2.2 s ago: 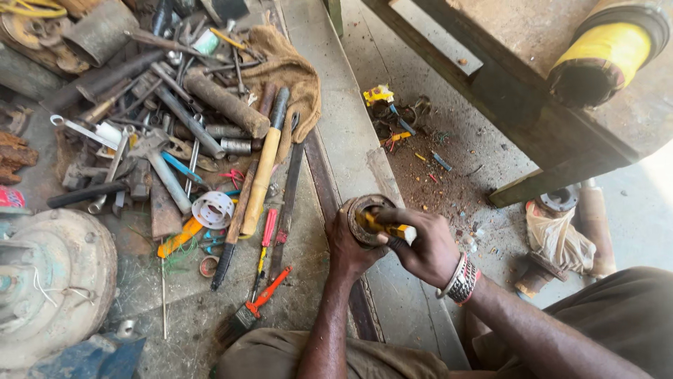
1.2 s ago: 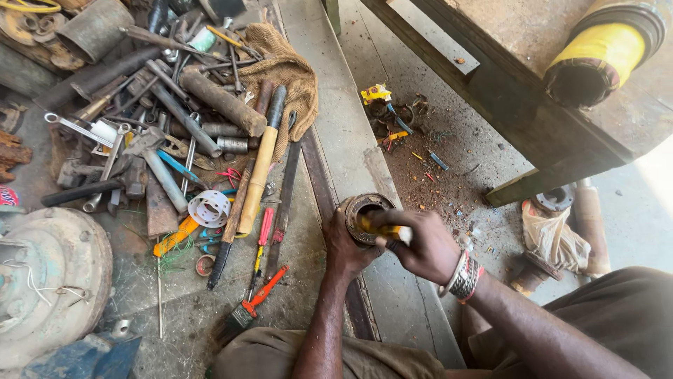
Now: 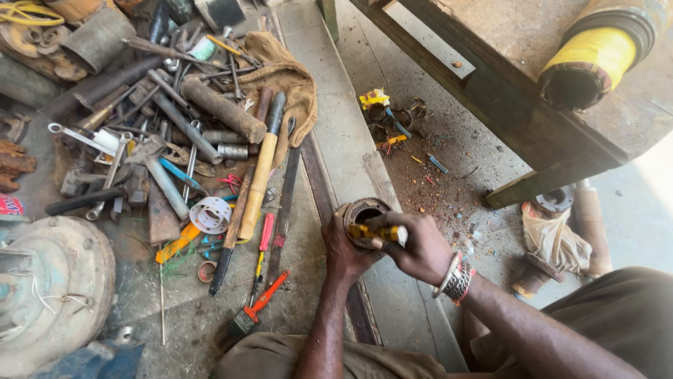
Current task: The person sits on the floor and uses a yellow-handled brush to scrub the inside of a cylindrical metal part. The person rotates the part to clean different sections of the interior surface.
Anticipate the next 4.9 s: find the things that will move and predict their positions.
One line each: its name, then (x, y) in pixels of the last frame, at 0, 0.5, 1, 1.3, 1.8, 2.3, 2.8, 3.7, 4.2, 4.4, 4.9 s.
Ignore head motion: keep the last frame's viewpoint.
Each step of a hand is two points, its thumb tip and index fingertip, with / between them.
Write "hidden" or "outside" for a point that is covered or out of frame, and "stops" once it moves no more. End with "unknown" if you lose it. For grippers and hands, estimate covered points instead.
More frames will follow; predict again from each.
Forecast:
rusty hollow metal cylinder: (367, 222) (368, 222) (368, 223) (368, 221) (367, 221) (368, 222) (363, 222) (360, 226) (370, 247) (365, 245) (361, 241)
yellow chisel-like scraping tool: (379, 233) (380, 231) (382, 232) (387, 226) (385, 224) (386, 225) (409, 243) (461, 182) (431, 204) (457, 183) (444, 191)
left hand: (392, 248)/(350, 207) (392, 247)/(345, 207) (391, 246)/(347, 201) (390, 247)/(350, 205) (391, 247)/(349, 206) (393, 246)/(351, 204) (391, 242)/(337, 207) (363, 240)/(351, 204) (348, 252)/(359, 211) (322, 241)/(358, 217) (311, 235)/(353, 214)
right hand: (377, 242)/(375, 223) (376, 241)/(376, 226) (373, 242)/(373, 224) (377, 237)/(376, 220) (376, 237)/(378, 222) (378, 236)/(379, 220) (392, 257)/(399, 239) (466, 180)/(465, 172) (441, 189)/(437, 182) (450, 184)/(445, 177) (441, 189)/(436, 186)

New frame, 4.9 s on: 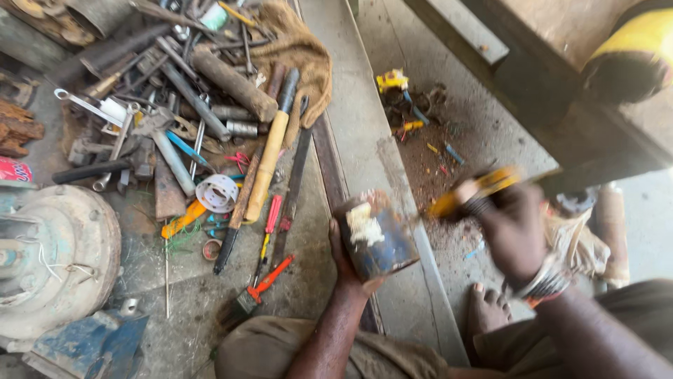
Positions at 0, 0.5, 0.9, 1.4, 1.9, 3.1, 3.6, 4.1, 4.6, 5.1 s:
yellow chisel-like scraping tool: (471, 193) (498, 182) (471, 225) (468, 207) (448, 214) (398, 242) (398, 242) (404, 241) (403, 243) (405, 238)
left hand: (325, 227)/(368, 208) (326, 225)/(373, 207) (346, 227)/(378, 211) (400, 242)/(360, 204) (405, 248)/(361, 202) (396, 267)/(360, 204) stops
right hand: (468, 191)/(463, 187) (501, 179)/(488, 177) (449, 228)/(456, 212) (448, 212)/(454, 198) (435, 219)/(437, 204) (392, 250)/(394, 233) (389, 252)/(392, 232) (393, 255)/(396, 237) (393, 260)/(393, 244) (396, 254)/(396, 236)

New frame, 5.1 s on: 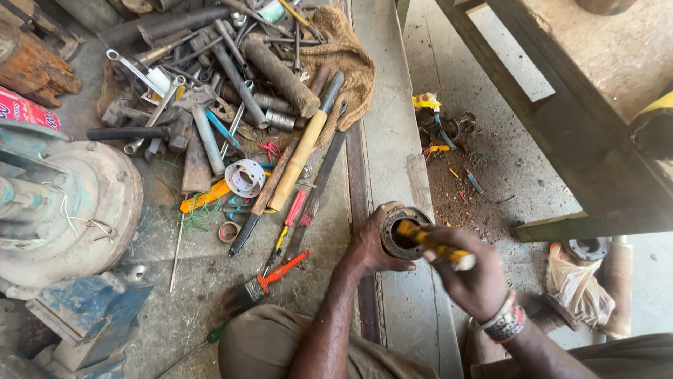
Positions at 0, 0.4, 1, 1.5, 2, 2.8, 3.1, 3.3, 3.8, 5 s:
rusty hollow metal cylinder: (406, 232) (408, 236) (405, 233) (405, 236) (408, 235) (405, 234) (405, 241) (409, 247) (408, 241) (406, 237)
yellow chisel-like scraping tool: (435, 243) (430, 253) (420, 250) (423, 250) (430, 250) (424, 253) (421, 274) (424, 286) (427, 268) (427, 267)
left hand: (414, 274)/(389, 205) (416, 273)/(390, 200) (417, 273)/(397, 204) (415, 274)/(395, 206) (414, 273)/(386, 205) (414, 274)/(392, 205) (413, 280)/(391, 212) (417, 282)/(393, 218) (417, 277)/(394, 209) (415, 276)/(384, 210)
right hand: (424, 257)/(426, 241) (418, 260)/(421, 246) (416, 261)/(418, 246) (416, 259)/(417, 242) (419, 260)/(422, 249) (422, 255)/(411, 241) (416, 278)/(406, 263) (418, 287)/(413, 274) (430, 263)/(426, 260) (427, 263)/(424, 266)

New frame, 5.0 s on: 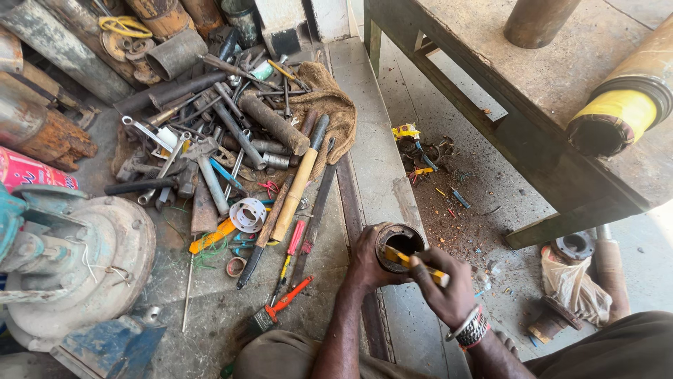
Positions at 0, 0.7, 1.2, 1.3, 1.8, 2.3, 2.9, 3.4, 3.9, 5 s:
right hand: (415, 261)/(414, 265) (414, 259)/(415, 262) (416, 257)/(416, 262) (415, 258)/(415, 263) (416, 256)/(417, 259) (411, 257)/(418, 266) (415, 253)/(418, 255) (413, 257)/(419, 263) (416, 255)/(421, 263) (424, 245)/(429, 257)

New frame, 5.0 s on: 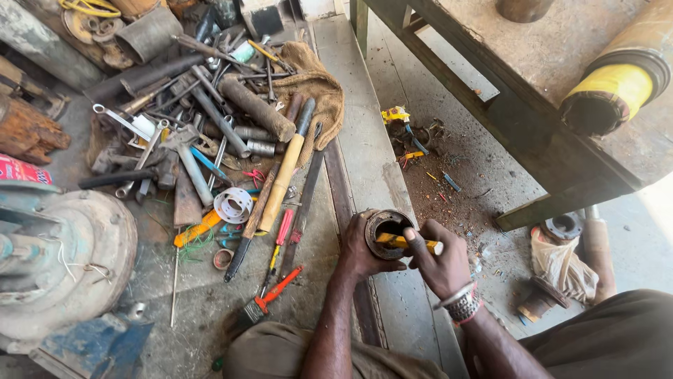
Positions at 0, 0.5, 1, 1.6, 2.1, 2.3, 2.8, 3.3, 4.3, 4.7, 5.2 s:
yellow chisel-like scraping tool: (409, 243) (414, 244) (416, 239) (407, 245) (426, 241) (422, 244) (419, 239) (417, 251) (414, 249) (405, 251) (410, 250)
right hand: (412, 235)/(419, 247) (415, 230)/(419, 243) (413, 231)/(418, 242) (410, 233)/(414, 245) (431, 218)/(428, 236) (428, 223)/(427, 240) (421, 227)/(421, 241) (410, 239)/(416, 250) (401, 246)/(403, 241) (397, 250)/(398, 244) (400, 244)/(402, 240)

